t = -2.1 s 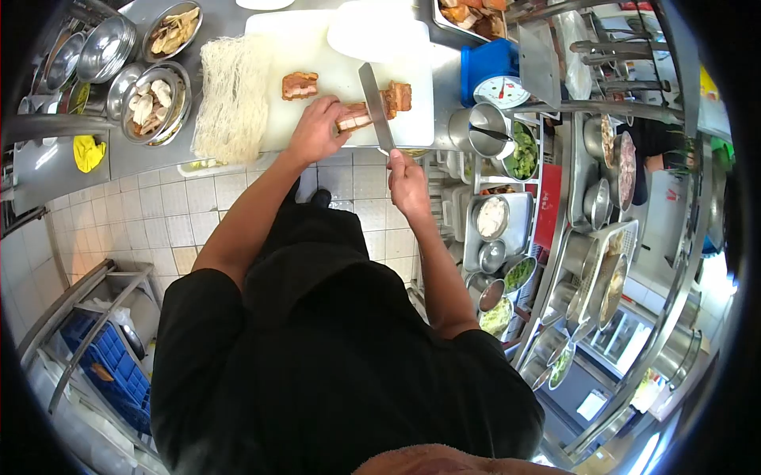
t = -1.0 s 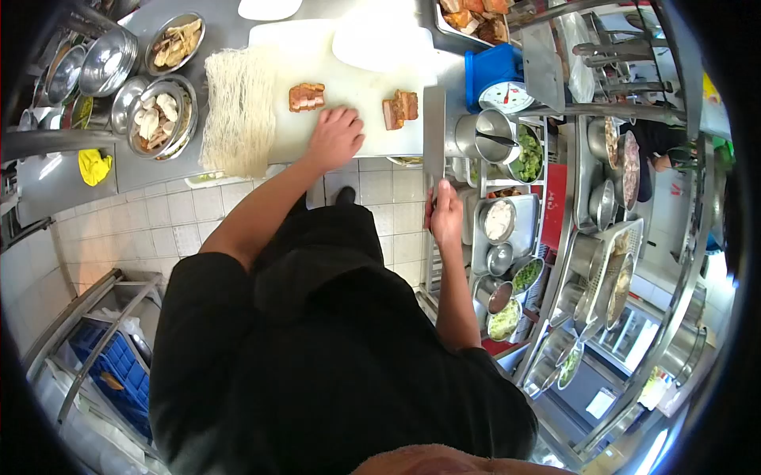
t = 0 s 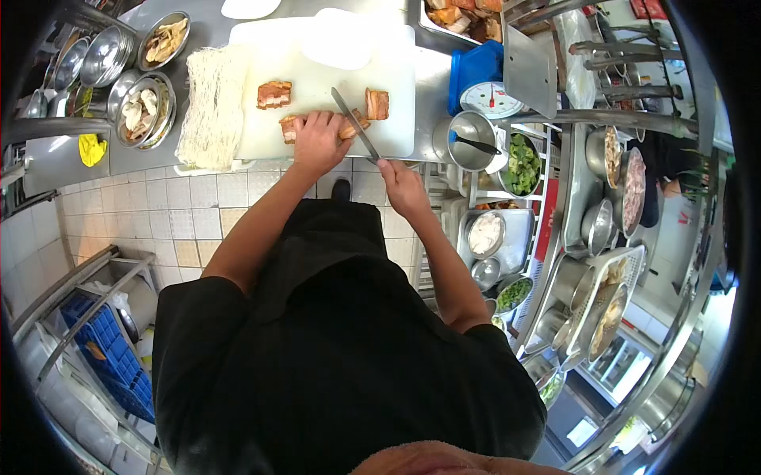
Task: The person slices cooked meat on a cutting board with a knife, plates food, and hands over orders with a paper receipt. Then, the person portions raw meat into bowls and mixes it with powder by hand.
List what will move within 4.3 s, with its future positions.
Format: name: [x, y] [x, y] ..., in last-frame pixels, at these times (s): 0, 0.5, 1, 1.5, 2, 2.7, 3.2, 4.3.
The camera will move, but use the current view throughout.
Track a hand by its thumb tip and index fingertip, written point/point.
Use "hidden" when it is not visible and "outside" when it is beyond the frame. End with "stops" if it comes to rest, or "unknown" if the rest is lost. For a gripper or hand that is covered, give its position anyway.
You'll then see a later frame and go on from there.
cleaver with red handle: [357, 126] [339, 105] [357, 139] [362, 114] [345, 103] [421, 149] [427, 151] [393, 101]
roast pork belly piece: [377, 104] [377, 104] [377, 104] [377, 104] [377, 104] [391, 110] [401, 113] [394, 122]
left hand: [349, 141]/[342, 119] [345, 140]/[340, 122] [341, 142]/[335, 128] [352, 138]/[342, 120] [354, 135]/[348, 121] [390, 119]/[381, 96] [401, 107]/[394, 109] [383, 133]/[387, 120]
right hand: [385, 162]/[388, 172] [366, 143]/[373, 155] [380, 171]/[387, 183] [389, 150]/[395, 165] [373, 136]/[380, 147] [430, 190]/[419, 204] [437, 189]/[422, 202] [402, 138]/[398, 151]

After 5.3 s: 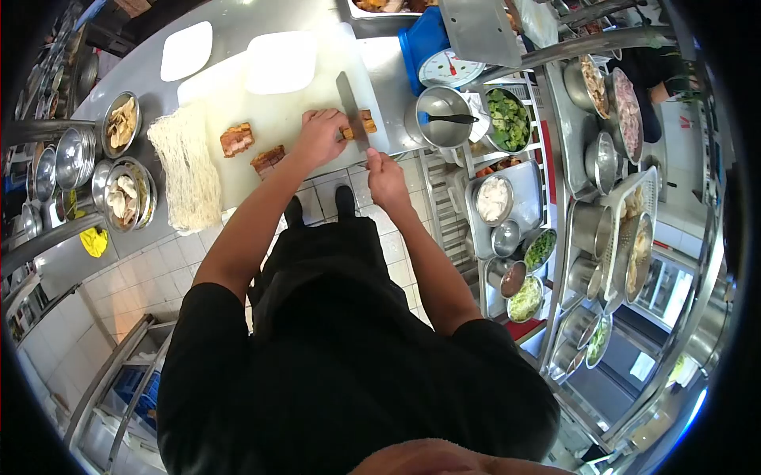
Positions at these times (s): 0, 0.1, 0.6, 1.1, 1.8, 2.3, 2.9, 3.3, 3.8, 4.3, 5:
cleaver with red handle: [353, 113] [372, 112] [377, 134] [357, 66] [342, 64] stops
roast pork belly piece: [269, 160] [269, 160] [269, 160] [269, 160] [269, 160] [269, 160] [264, 155] [239, 140] [236, 142] hidden hidden
roast pork belly piece: [358, 125] [355, 125] [358, 125] [356, 123] [361, 121] [314, 143] [313, 137] [303, 143] [291, 149] [227, 139] [251, 55]
left hand: [345, 142]/[345, 129] [348, 142]/[347, 126] [362, 134]/[363, 121] [350, 137]/[344, 124] [348, 133]/[349, 114] [317, 162]/[301, 133] [260, 177]/[238, 150] [228, 155]/[205, 125] [286, 157]/[283, 152] [216, 142]/[212, 137] [255, 75]/[266, 74]
right hand: [373, 149]/[372, 165] [388, 156]/[384, 170] [392, 170]/[395, 182] [373, 104]/[381, 109] [367, 132]/[362, 107] [329, 147]/[308, 126] [273, 161]/[264, 145] [246, 152]/[237, 115] [299, 142]/[306, 136] [239, 136]/[251, 130] [247, 57]/[261, 49]

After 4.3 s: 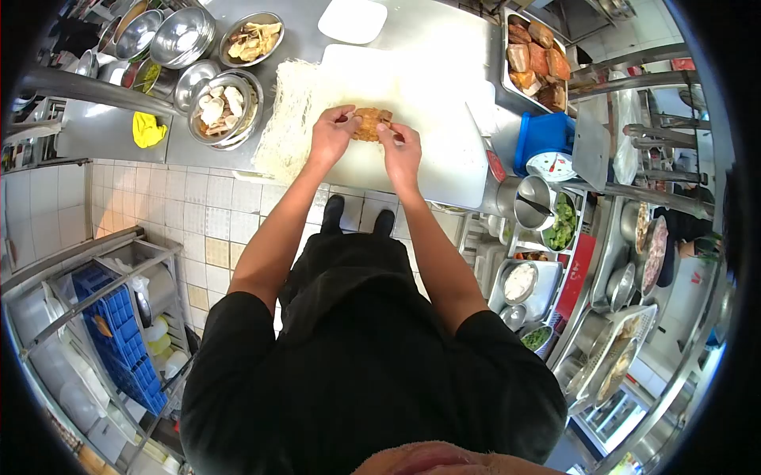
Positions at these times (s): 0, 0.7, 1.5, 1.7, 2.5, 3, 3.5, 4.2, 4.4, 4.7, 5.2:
roast pork belly piece: [371, 123] [430, 69] hidden hidden hidden hidden hidden hidden hidden hidden hidden
white square dish: [430, 83] [423, 81] [408, 120] [302, 158] [68, 213] [44, 207] [34, 170] [22, 145] [21, 138] [24, 132] hidden
left hand: [357, 119]/[350, 111] [420, 86]/[429, 91] [361, 128]/[368, 121] [254, 179]/[264, 164] [67, 233]/[67, 227] [45, 219]/[46, 217] [34, 180]/[35, 177] [22, 152]/[23, 151] [22, 144]/[23, 143] [25, 138]/[26, 137] unknown
right hand: [385, 128]/[392, 128] [427, 68]/[437, 68] [380, 98]/[400, 95] [264, 148]/[289, 139] [60, 164]/[62, 159] [25, 152]/[27, 148] unknown

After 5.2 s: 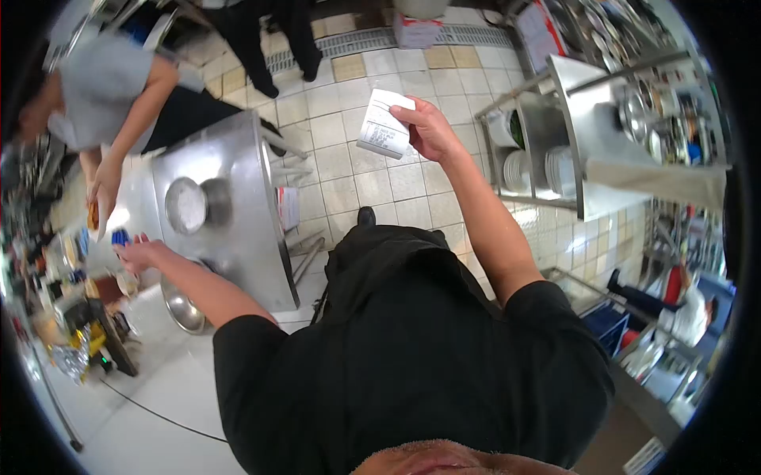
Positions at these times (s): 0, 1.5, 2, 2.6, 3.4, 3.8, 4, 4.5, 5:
paper receipt: [386, 123] [648, 249] [676, 230] [719, 170] [721, 175] hidden hidden hidden hidden
left hand: [115, 243]/[121, 243] [651, 240]/[647, 241] [676, 227]/[674, 228] [721, 177]/[719, 177] [719, 186]/[719, 181] [694, 242]/[696, 240] [689, 223]/[685, 219] [698, 204]/[696, 204] [703, 185]/[701, 186]
right hand: [394, 108]/[386, 102] [639, 256]/[637, 256] [663, 237]/[660, 237] [642, 267]/[639, 266] [670, 247]/[668, 247] [690, 239]/[688, 235] [701, 241]/[700, 236] [684, 225]/[682, 225] [715, 195]/[715, 195]

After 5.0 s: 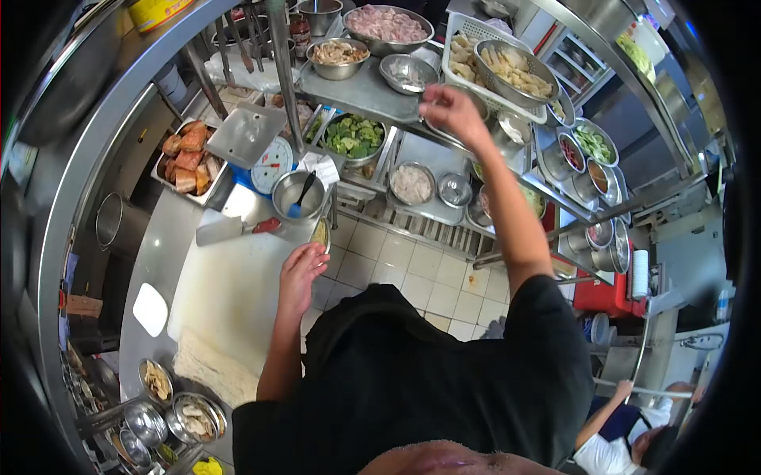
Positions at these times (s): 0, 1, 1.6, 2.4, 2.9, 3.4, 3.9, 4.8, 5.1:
small steel bowl: [409, 74] [409, 74] [405, 70] [388, 74] stops
handful of raw meat: hidden [415, 12] [401, 86] [401, 86] [401, 86] [401, 86] hidden hidden hidden
handful of raw meat: hidden hidden hidden hidden [388, 11] [393, 32] [392, 62] stops
left hand: [309, 251]/[317, 245] [394, 84]/[387, 90] [398, 83]/[395, 86] [377, 77]/[370, 85] [377, 76]/[374, 81] stops
right hand: [422, 109]/[428, 92] [411, 9]/[411, 9] [409, 48]/[393, 44] [369, 38]/[352, 36] [395, 18]/[386, 15] [400, 44]/[385, 39] [418, 83]/[408, 69] [373, 29]/[359, 15] [352, 31]/[344, 19]

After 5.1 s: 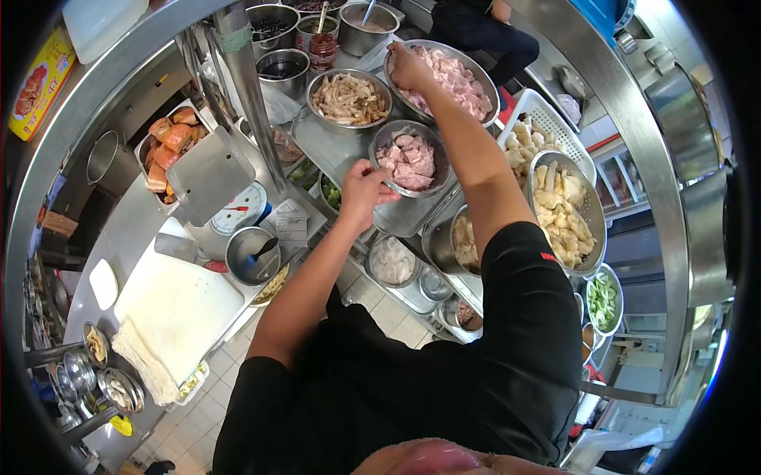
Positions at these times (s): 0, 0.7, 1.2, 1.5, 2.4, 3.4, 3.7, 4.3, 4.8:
small steel bowl: [409, 158] [408, 157] [410, 157] [406, 155] [387, 172] [197, 185] stops
handful of raw meat: hidden [422, 73] [440, 111] [418, 139] hidden hidden hidden hidden hidden
handful of raw meat: hidden hidden hidden hidden hidden hidden hidden [472, 69] [269, 136]
left hand: [387, 170]/[382, 170] [385, 167]/[378, 168] [386, 168]/[380, 169] [384, 168]/[378, 168] [353, 190]/[348, 190] [174, 218]/[177, 221] [167, 226]/[175, 227] [178, 248]/[181, 242] [180, 240]/[185, 235]
right hand: [393, 70]/[389, 48] [426, 82]/[424, 78] [447, 130]/[427, 113] [443, 147]/[409, 125] [402, 134]/[393, 119] [445, 111]/[441, 85] [453, 112]/[446, 98] [471, 74]/[464, 70] [266, 153]/[259, 139]

